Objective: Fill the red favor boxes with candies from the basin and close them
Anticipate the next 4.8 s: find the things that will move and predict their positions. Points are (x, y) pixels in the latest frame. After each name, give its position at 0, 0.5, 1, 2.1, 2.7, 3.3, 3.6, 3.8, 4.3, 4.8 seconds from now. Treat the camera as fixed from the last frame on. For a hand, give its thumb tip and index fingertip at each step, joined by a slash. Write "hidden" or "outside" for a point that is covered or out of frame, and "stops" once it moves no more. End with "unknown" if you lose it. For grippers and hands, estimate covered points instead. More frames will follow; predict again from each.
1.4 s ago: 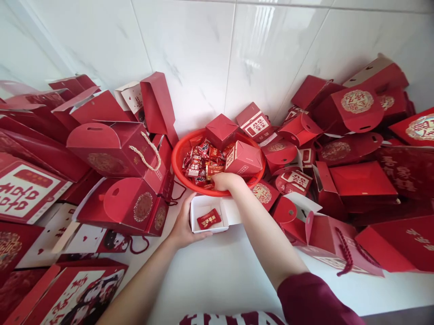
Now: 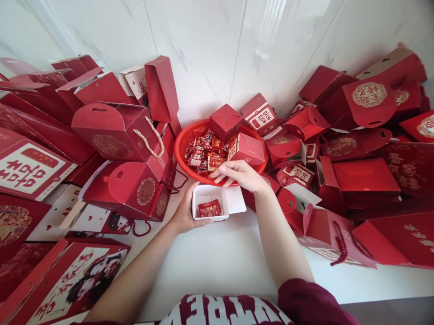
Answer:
red favor box with rounded flaps: (210, 203) (208, 203) (208, 203) (209, 204) (212, 205) (216, 214) (219, 216) (220, 222) (218, 218) (218, 219)
small orange-red candy: hidden hidden hidden hidden (213, 149) (219, 229) (219, 229) (219, 229) hidden hidden
left hand: (212, 221)/(199, 182) (209, 221)/(199, 182) (209, 220)/(197, 183) (209, 220)/(197, 182) (211, 224)/(201, 184) (188, 206)/(194, 195) (197, 223)/(202, 204) (201, 216)/(206, 202) (210, 213)/(211, 200) (206, 213)/(209, 201)
right hand: (219, 169)/(213, 177) (209, 176)/(204, 179) (205, 181)/(205, 181) (197, 175)/(192, 177) (210, 159)/(208, 164) (263, 219)/(259, 224) (243, 237)/(246, 209) (235, 254)/(228, 221) (226, 229)/(224, 211) (227, 222)/(231, 196)

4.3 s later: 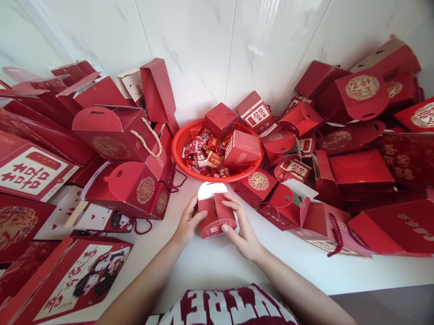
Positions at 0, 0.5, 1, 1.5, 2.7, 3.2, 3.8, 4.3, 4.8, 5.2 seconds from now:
red favor box with rounded flaps: (216, 214) (216, 215) (208, 225) (190, 244) (97, 170) stops
red favor box with cord handles: (243, 149) (243, 149) (243, 149) (243, 149) (243, 149) (243, 149) (238, 148) (229, 138) (225, 180) (221, 213)
left hand: (208, 209)/(209, 197) (204, 210)/(207, 198) (221, 249)/(214, 211) (184, 268)/(191, 229) unknown
right hand: (223, 224)/(221, 207) (224, 217)/(228, 193) (222, 230)/(220, 207) (222, 241)/(215, 224) (243, 236)/(233, 232) unknown

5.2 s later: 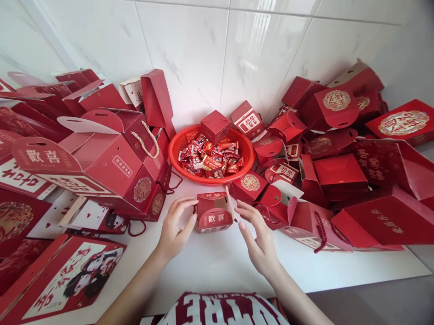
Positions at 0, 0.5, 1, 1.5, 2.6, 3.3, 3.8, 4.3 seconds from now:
red favor box with cord handles: (214, 212) (214, 215) (210, 219) (208, 220) (209, 227) (210, 227) (203, 211) (207, 212)
left hand: (193, 215)/(197, 203) (203, 225)/(207, 222) (205, 233)/(214, 227) (190, 222)/(191, 224) (197, 220)/(200, 208) (209, 254)/(200, 204) (205, 233)/(189, 187) (206, 236)/(200, 197)
right hand: (242, 223)/(235, 210) (228, 209)/(225, 209) (222, 210)/(231, 219) (221, 213)/(231, 220) (212, 220)/(206, 207) (220, 251)/(208, 205) (206, 243)/(214, 194) (210, 237)/(216, 196)

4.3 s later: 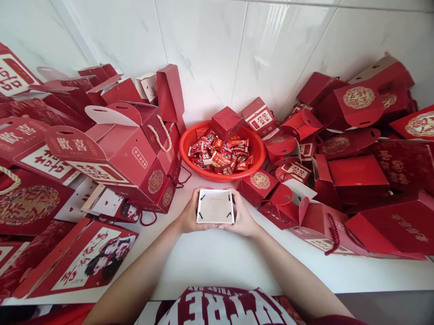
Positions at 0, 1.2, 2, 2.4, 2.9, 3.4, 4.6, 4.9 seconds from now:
red snack packet with gold edges: hidden hidden (222, 156) (238, 152) (246, 146) stops
left hand: (215, 229)/(210, 191) (211, 222)/(206, 189) (212, 223)/(207, 190) (211, 222)/(207, 189) (211, 221)/(206, 188) (211, 221)/(205, 188) (210, 222)/(206, 188) (211, 225)/(207, 190)
right hand: (219, 230)/(225, 191) (221, 150)/(220, 153) (222, 156)/(219, 152) (240, 151)/(240, 151) (228, 160)/(228, 161) unknown

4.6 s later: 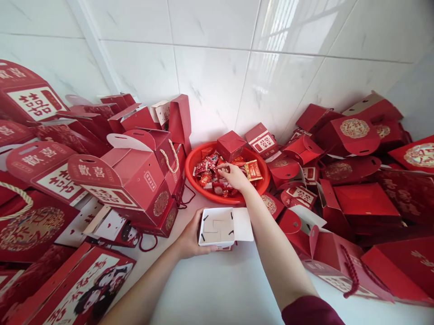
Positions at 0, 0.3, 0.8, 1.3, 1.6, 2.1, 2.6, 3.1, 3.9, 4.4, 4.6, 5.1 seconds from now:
maroon square candy packet: (222, 170) (227, 170) (215, 233) (215, 233) (215, 233) (215, 233) (215, 233) (215, 233) (215, 233) (215, 233) (215, 233) hidden
red candy packet with white edges: hidden hidden hidden hidden hidden hidden (209, 173) (223, 204) (231, 206) (229, 205) (228, 207) (217, 235)
right hand: (219, 171)/(217, 169) (223, 167)/(226, 174) (234, 202)/(227, 203) (221, 168)/(216, 172) (194, 172)/(194, 169) (205, 173)/(207, 172) (207, 180)/(203, 175) (222, 208)/(214, 183) (224, 198)/(218, 189) (223, 192)/(219, 183) (222, 196)/(225, 194) (227, 189)/(223, 195)

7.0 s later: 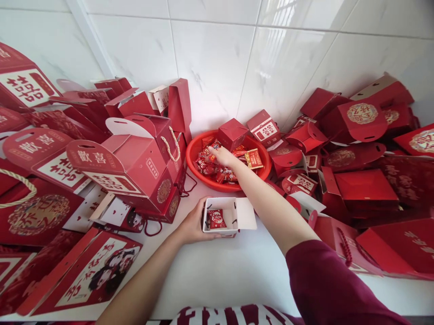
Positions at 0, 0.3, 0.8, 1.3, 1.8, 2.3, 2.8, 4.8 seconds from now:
red favor box with cord handles: (221, 217) (223, 220) (223, 219) (224, 223) (225, 230) (221, 229) (222, 230) (7, 68)
small orange-red candy: hidden (238, 188) (230, 227) (230, 227) hidden hidden hidden hidden
left hand: (220, 239)/(214, 200) (220, 242)/(213, 201) (221, 241)/(214, 200) (194, 218)/(193, 211) (209, 217)/(207, 207) (207, 221)/(211, 211) (227, 246)/(221, 217) outside

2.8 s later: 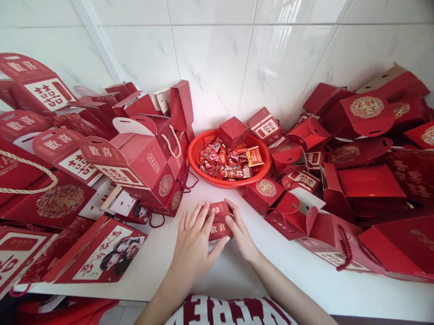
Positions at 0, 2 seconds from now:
red favor box with cord handles: (218, 221) (31, 78)
left hand: (222, 236)/(217, 210) (22, 26)/(4, 48)
right hand: (227, 217)/(225, 201) (229, 231)/(224, 217)

